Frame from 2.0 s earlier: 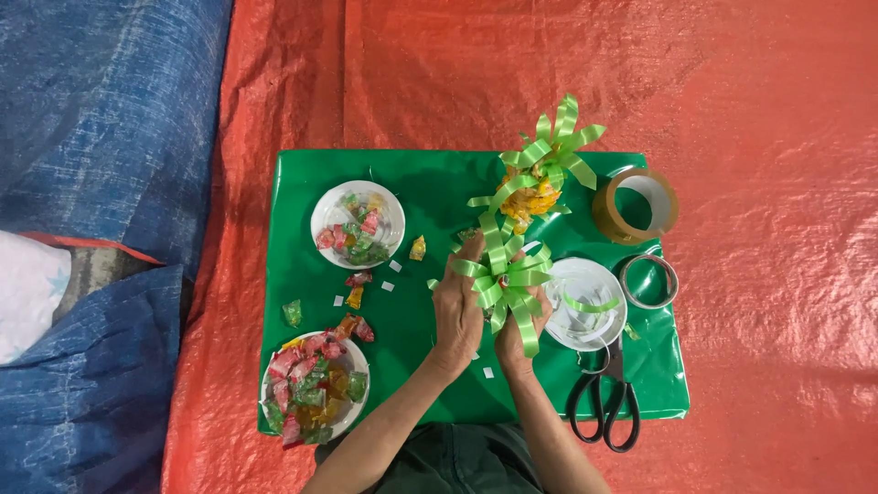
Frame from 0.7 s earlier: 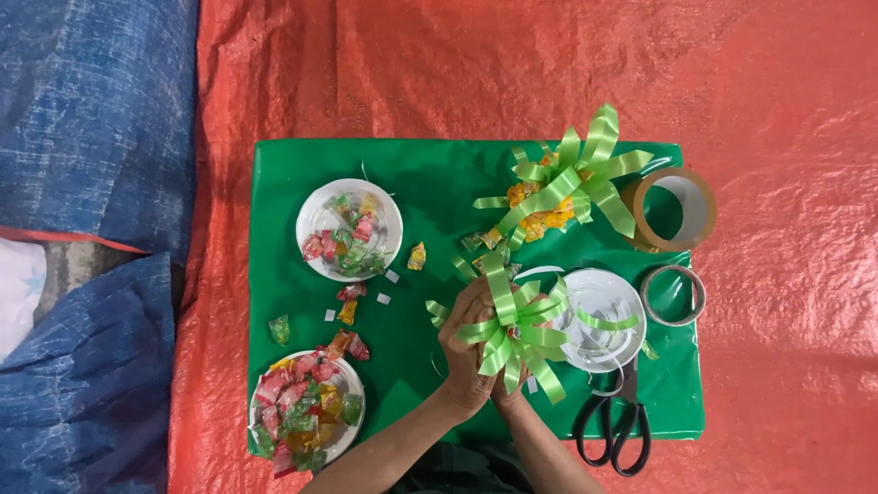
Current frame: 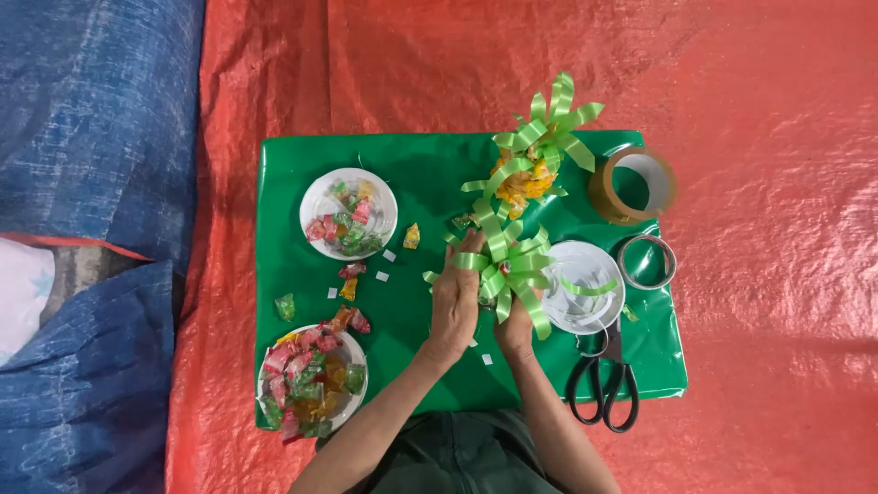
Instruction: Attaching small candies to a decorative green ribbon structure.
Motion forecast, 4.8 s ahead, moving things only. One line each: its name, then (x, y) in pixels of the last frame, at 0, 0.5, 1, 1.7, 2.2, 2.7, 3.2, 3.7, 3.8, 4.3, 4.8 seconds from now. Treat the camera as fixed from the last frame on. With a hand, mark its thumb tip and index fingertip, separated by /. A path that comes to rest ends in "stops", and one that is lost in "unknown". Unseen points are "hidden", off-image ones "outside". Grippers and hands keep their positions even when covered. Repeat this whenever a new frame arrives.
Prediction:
left hand: (470, 262)/(486, 229) (461, 269)/(490, 241) (411, 265)/(451, 229) (332, 320)/(369, 285) (377, 312)/(402, 282) (442, 262)/(469, 241) (443, 267)/(471, 247) (449, 297)/(468, 273) (451, 301)/(469, 275) (426, 288)/(430, 269) (394, 292)/(398, 276)
right hand: (557, 271)/(533, 245) (568, 278)/(539, 246) (642, 288)/(602, 249) (626, 320)/(618, 318) (531, 335)/(538, 321) (473, 335)/(530, 298) (482, 320)/(523, 299) (512, 303)/(534, 278) (515, 300)/(534, 275) (545, 307)/(552, 277) (586, 311)/(584, 301)

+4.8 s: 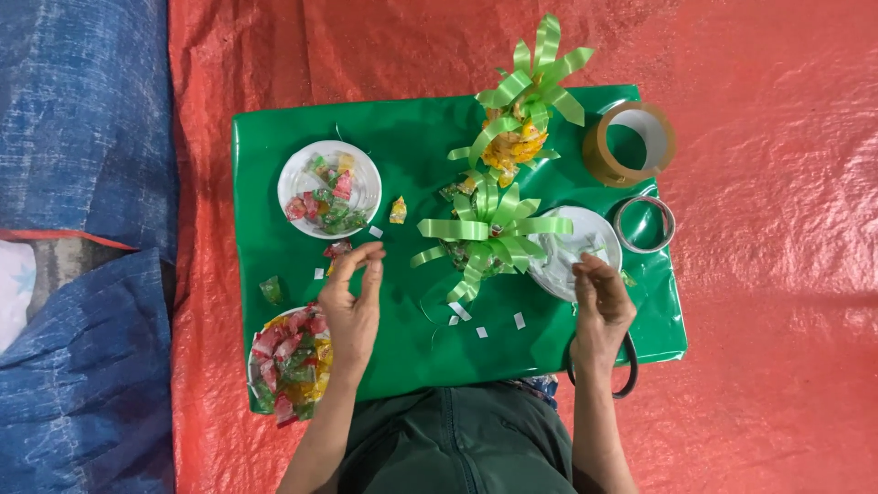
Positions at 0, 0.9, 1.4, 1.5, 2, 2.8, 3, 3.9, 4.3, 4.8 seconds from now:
left hand: (379, 263)/(383, 246) (485, 267)/(442, 205) (463, 268)/(454, 217) (461, 268)/(454, 218) (473, 264)/(461, 219) (444, 252)/(434, 210) (375, 279)/(371, 243) (396, 293)/(432, 291) (396, 287)/(439, 273) (402, 279)/(444, 276)
right hand: (581, 274)/(578, 264) (501, 274)/(532, 234) (477, 269)/(507, 241) (477, 267)/(505, 244) (483, 271)/(514, 250) (573, 260)/(582, 232) (634, 282)/(643, 261) (654, 290)/(655, 277) (512, 308)/(504, 286) (496, 296)/(500, 264)

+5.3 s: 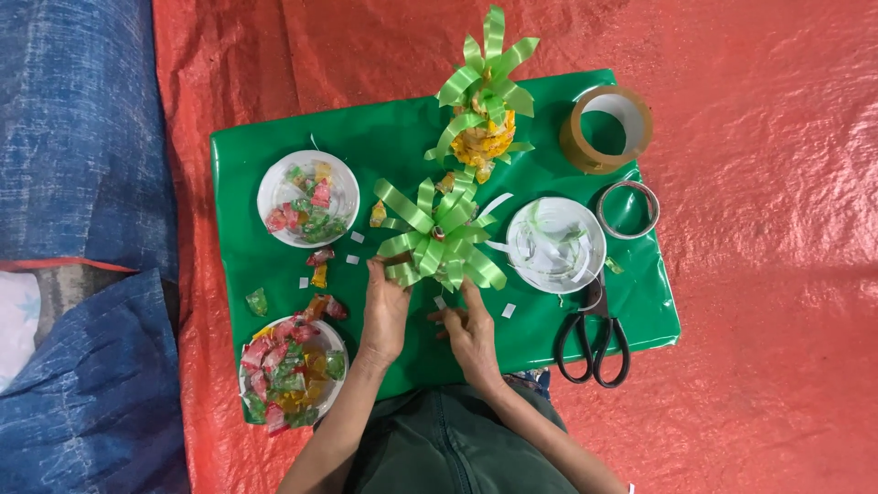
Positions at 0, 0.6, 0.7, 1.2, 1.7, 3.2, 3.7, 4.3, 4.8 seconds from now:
left hand: (368, 258)/(400, 252) (369, 277)/(388, 254) (361, 290)/(381, 261) (342, 283)/(342, 249) (427, 278)/(388, 227) (444, 275)/(401, 223) (354, 260)/(346, 219) (406, 227)/(409, 215) (376, 236)/(378, 211)
right hand: (449, 313)/(459, 270) (456, 332)/(454, 293) (458, 336)/(450, 304) (497, 320)/(486, 304) (533, 297)/(527, 278) (539, 292)/(532, 275) stops

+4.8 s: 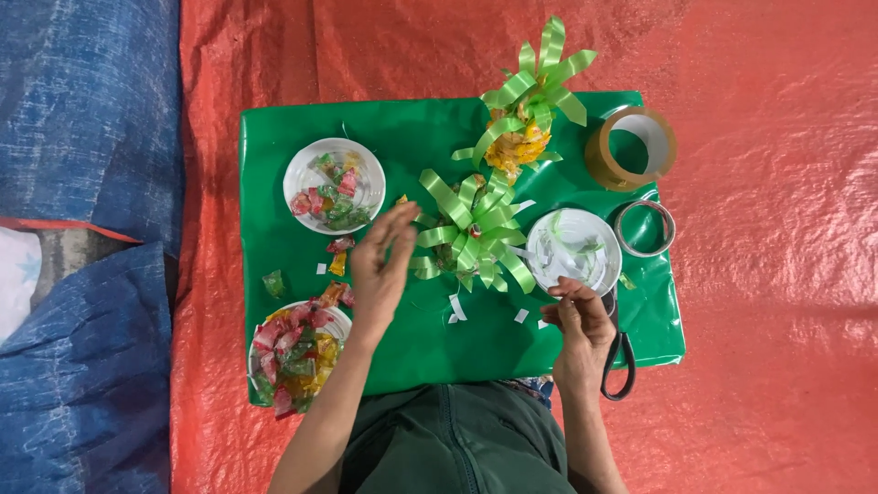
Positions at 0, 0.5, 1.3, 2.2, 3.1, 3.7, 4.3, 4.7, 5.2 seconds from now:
green candy pineapple with ribbon leaves: (469, 235) (469, 235) (475, 228) (594, 245) (475, 226) (460, 227) stops
left hand: (415, 230)/(416, 205) (364, 263)/(371, 247) (428, 226)/(443, 203) (536, 246)/(550, 234) (429, 184)/(447, 214) (410, 193)/(432, 193) (361, 201)/(398, 188) (347, 214)/(383, 198) (352, 215)/(387, 202)
right hand: (566, 297)/(562, 281) (589, 292)/(587, 283) (455, 277)/(499, 245) (567, 293)/(589, 267) (443, 261)/(501, 241) (527, 255)/(537, 241) (511, 207)/(513, 213) (503, 206)/(511, 210) (514, 220)/(520, 212)

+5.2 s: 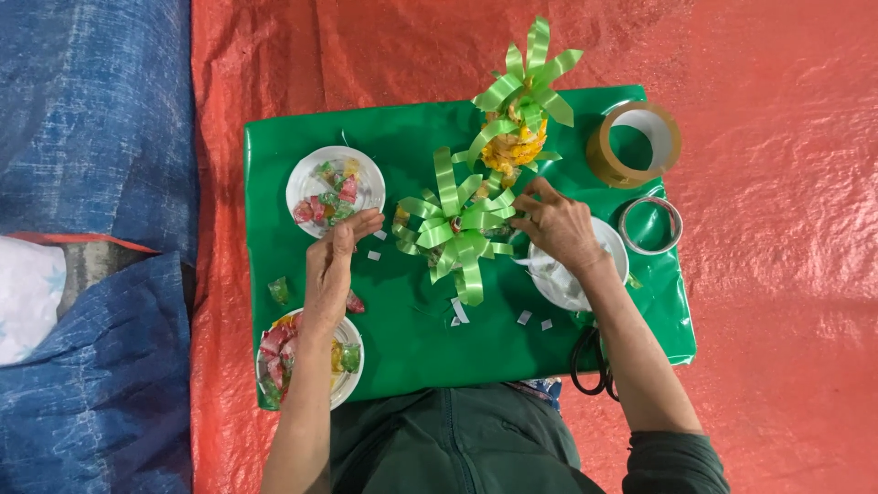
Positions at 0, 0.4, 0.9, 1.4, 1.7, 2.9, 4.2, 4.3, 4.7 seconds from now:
green wrapped candy: hidden hidden (546, 252) (480, 371) (478, 391) (498, 363) (513, 338) (510, 333) (517, 300)
left hand: (340, 225)/(377, 209) (347, 226)/(382, 212) (364, 244)/(382, 228) (471, 376)/(472, 350) (470, 391)/(468, 381) (488, 371)/(486, 360) (495, 348)/(501, 333) (493, 350)/(498, 330) (436, 284)/(417, 214)
right hand: (514, 220)/(519, 212) (528, 202)/(529, 202) (549, 254)/(539, 240) (492, 381)/(477, 355) (488, 382)/(492, 373) (492, 369)/(500, 361) (497, 351)/(505, 327) (500, 347)/(503, 321) (528, 306)/(521, 286)

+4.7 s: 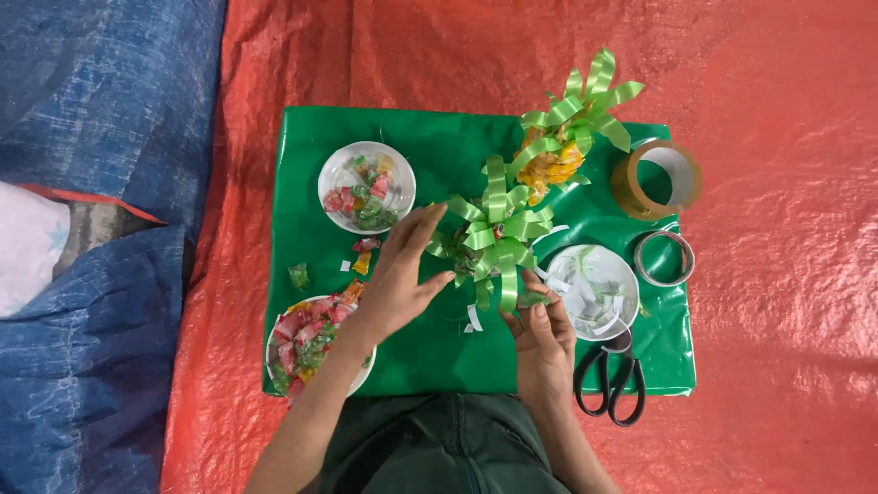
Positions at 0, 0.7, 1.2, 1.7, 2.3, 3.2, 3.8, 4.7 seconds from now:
green candy pineapple with ribbon leaves: (491, 237) (487, 229) (482, 232) (472, 230) (454, 223) (458, 224) (450, 217) (450, 217)
yellow candy pineapple with ribbon leaves: (561, 145) (561, 145) (561, 145) (561, 145) (561, 145) (553, 146) (557, 147) (585, 184)
green wrapped candy: (532, 299) (533, 274) (534, 263) (521, 256) (511, 275) (499, 298) stops
left hand: (449, 278)/(443, 206) (472, 269)/(460, 191) (482, 276)/(457, 204) (472, 267)/(447, 206) (449, 263)/(430, 197) (450, 266)/(428, 196) (430, 284)/(394, 223) (508, 224)/(507, 223)
right hand: (537, 308)/(531, 289) (539, 279)/(529, 261) (538, 268)/(530, 252) (526, 259)/(519, 247) (487, 298)/(502, 282) (543, 198)/(577, 116) (534, 188)/(565, 140) (555, 225)/(598, 188)

